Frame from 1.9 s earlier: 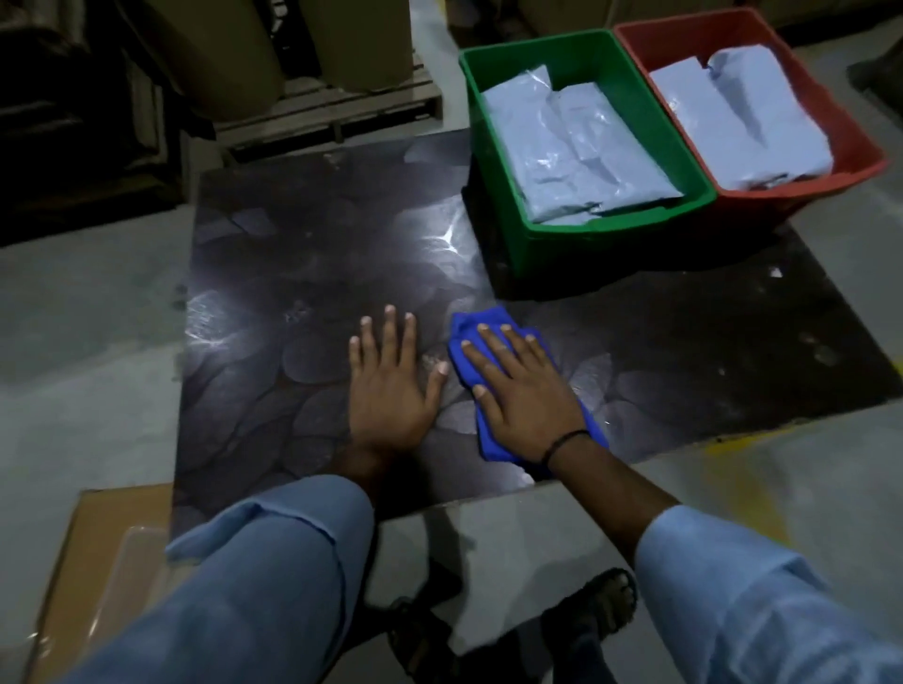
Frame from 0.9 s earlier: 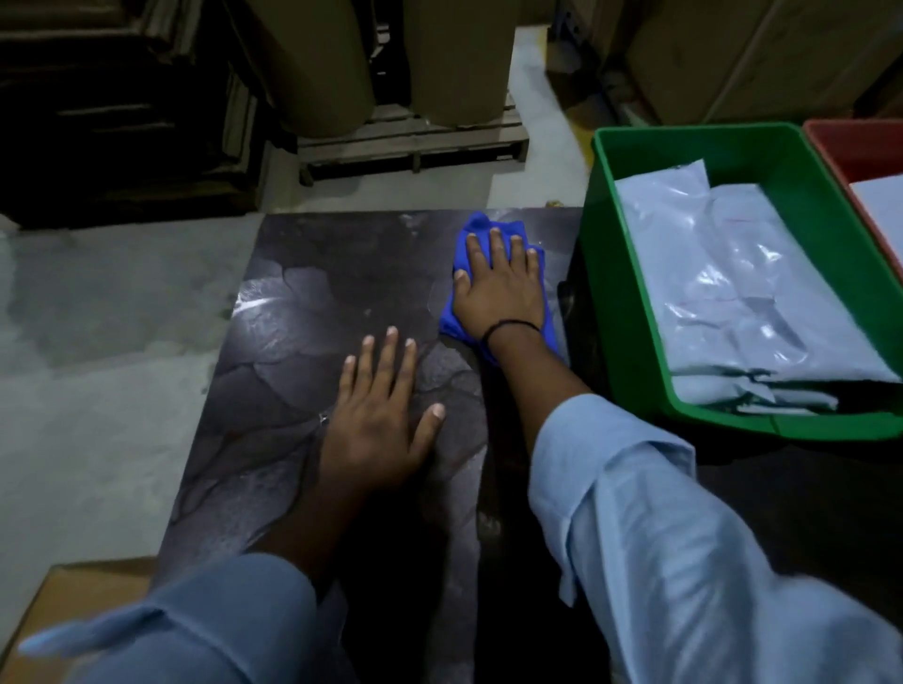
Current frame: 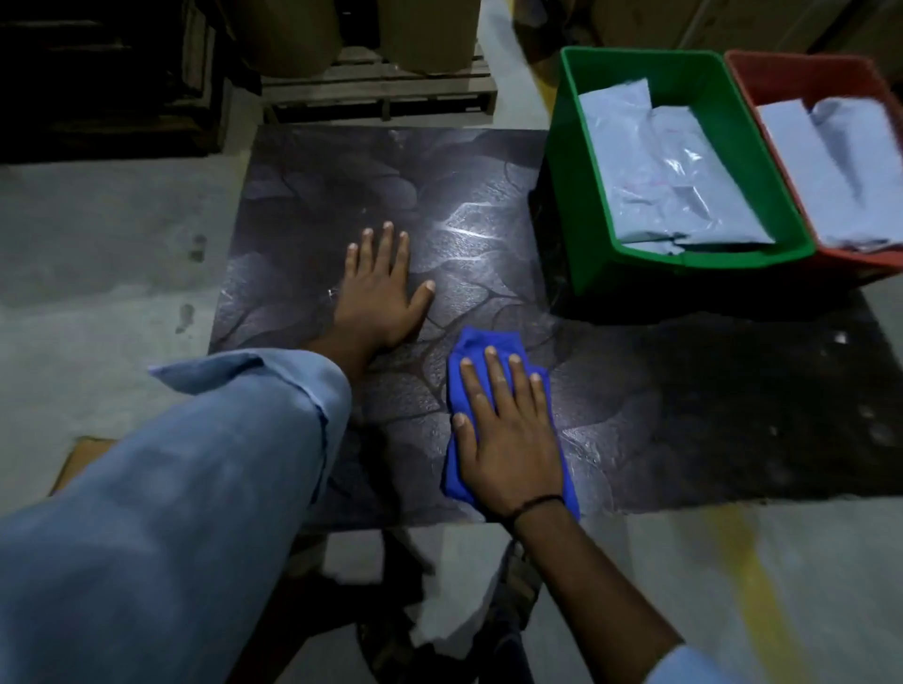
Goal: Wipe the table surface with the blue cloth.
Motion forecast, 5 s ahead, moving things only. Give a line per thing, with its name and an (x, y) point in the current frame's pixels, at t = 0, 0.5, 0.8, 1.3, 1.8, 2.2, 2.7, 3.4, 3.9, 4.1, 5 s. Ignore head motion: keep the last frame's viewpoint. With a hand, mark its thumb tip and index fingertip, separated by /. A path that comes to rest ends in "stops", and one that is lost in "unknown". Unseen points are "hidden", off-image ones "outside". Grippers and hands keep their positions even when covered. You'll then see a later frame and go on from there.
blue cloth: (505, 420) (457, 350) (452, 229) (426, 152) (445, 245) (431, 438) (385, 370) (362, 179) (351, 166) (353, 223) (334, 373)
left hand: (427, 283)/(395, 237) (384, 263)/(351, 220) (384, 265)/(350, 221) (383, 264)/(351, 216) (384, 266)/(351, 222) (384, 271)/(349, 227) (294, 263)/(267, 223) (292, 261)/(266, 218) (291, 261)/(266, 220) (292, 263)/(266, 224) (254, 331)/(235, 288)
right hand: (460, 421)/(469, 366) (421, 345)/(426, 298) (419, 215)/(426, 182) (395, 139)/(402, 115) (408, 253)/(415, 216) (392, 438)/(402, 382) (343, 370)/(350, 320) (327, 166)/(336, 136) (312, 163)/(320, 132) (312, 227)/(319, 193) (293, 366)/(303, 317)

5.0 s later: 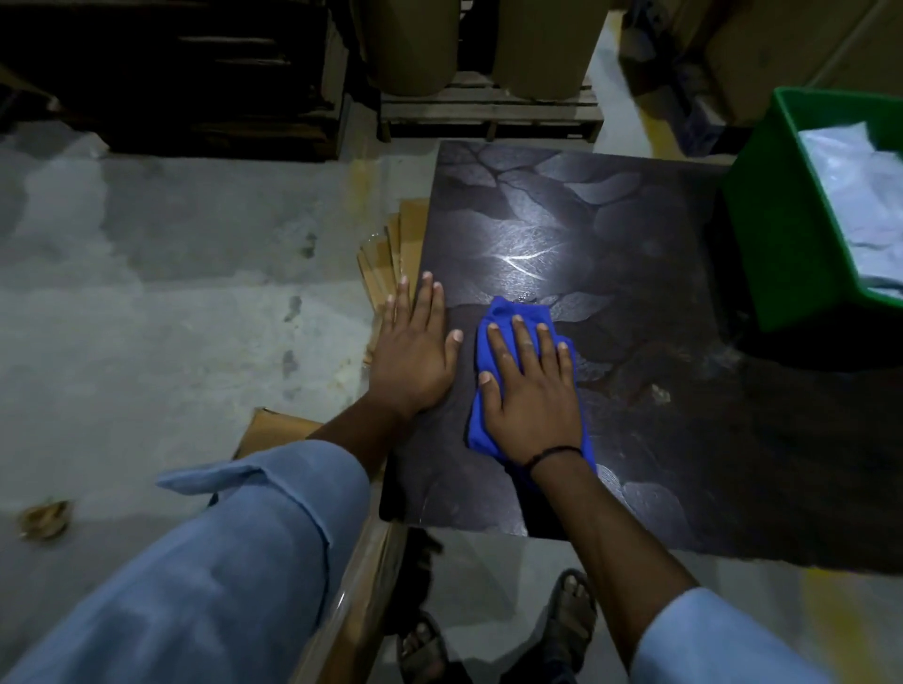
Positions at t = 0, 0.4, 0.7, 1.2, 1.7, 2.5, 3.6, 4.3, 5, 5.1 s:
blue cloth: (528, 381) (515, 258) (498, 201) (480, 188) (481, 268) (449, 467) (289, 600) (283, 615) hidden hidden
left hand: (454, 332)/(432, 289) (453, 330)/(433, 284) (452, 329)/(434, 283) (454, 329)/(435, 283) (439, 329)/(415, 283) (379, 515)/(338, 458) outside/(255, 589) (308, 681)/(287, 614) (361, 543)/(339, 459) (423, 506)/(402, 419)
right hand: (490, 369)/(500, 324) (482, 246)/(491, 212) (467, 195)/(473, 166) (448, 190)/(445, 161) (447, 270)/(442, 236) (399, 467)/(405, 407) (317, 610)/(301, 557) (330, 646)/(320, 590) (422, 526)/(429, 460) (506, 489)/(515, 426)

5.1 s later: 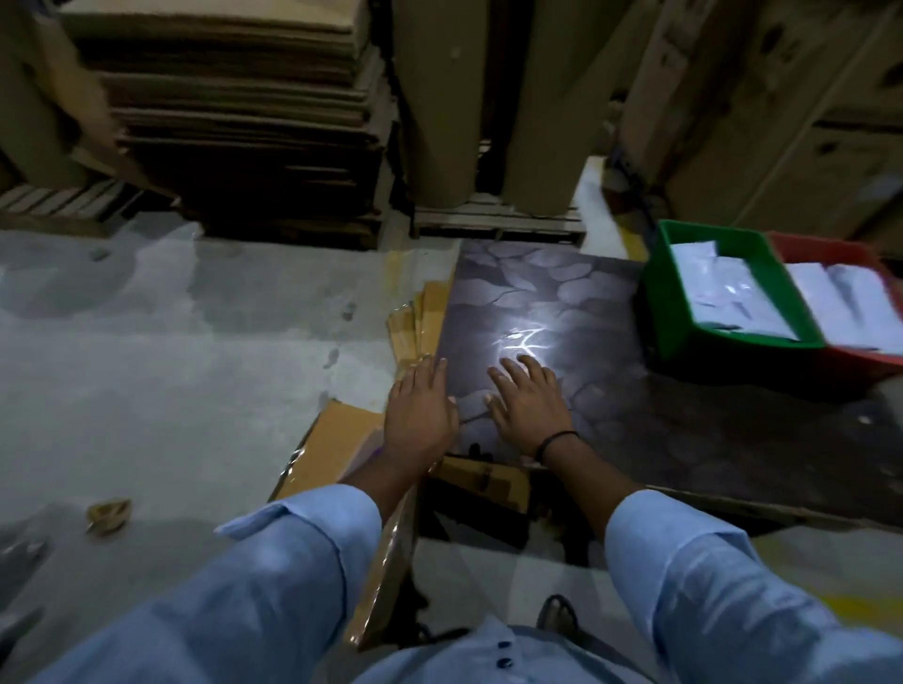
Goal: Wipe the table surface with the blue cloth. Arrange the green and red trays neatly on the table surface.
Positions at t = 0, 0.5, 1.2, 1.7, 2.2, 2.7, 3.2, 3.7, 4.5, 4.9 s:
green tray with white packets: (727, 293) (727, 293) (683, 298) (620, 286) (514, 266) (502, 254) stops
left hand: (448, 405)/(439, 367) (658, 364)/(653, 324) (732, 344)/(724, 309) (641, 334)/(632, 304) (496, 325)/(495, 281) (464, 306)/(471, 261) (458, 305)/(464, 260) (467, 294)/(465, 257) (726, 320)/(720, 285) (866, 353)/(851, 319)
right hand: (490, 396)/(497, 375) (732, 364)/(738, 350) (798, 348)/(793, 346) (711, 332)/(702, 329) (576, 305)/(576, 310) (547, 292)/(553, 298) (543, 288)/(547, 294) (544, 289)/(547, 287) (784, 316)/(796, 298) outside

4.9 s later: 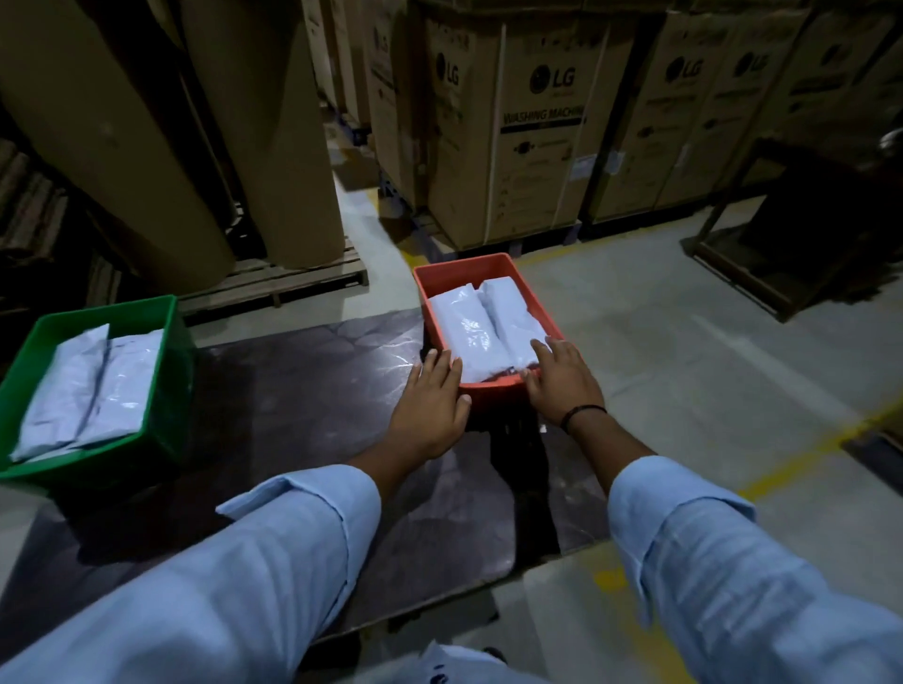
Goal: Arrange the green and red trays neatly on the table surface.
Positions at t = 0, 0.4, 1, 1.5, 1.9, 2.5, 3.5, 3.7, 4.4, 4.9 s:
red tray with white packets: (487, 324) (488, 324) (431, 327) (308, 347) (264, 349) (264, 352) (247, 354) stops
left hand: (467, 396)/(458, 358) (495, 399)/(482, 364) (412, 410)/(407, 372) (257, 444)/(261, 399) (189, 453)/(203, 409) (145, 475)/(116, 423) (145, 490)/(135, 421) stops
right hand: (531, 378)/(542, 349) (535, 383)/(535, 355) (462, 395)/(443, 362) (321, 423)/(298, 387) (265, 429)/(244, 394) (240, 438)/(209, 403) (220, 439)/(184, 413) (215, 440)/(180, 413) (236, 433)/(202, 403) (238, 429)/(198, 408)

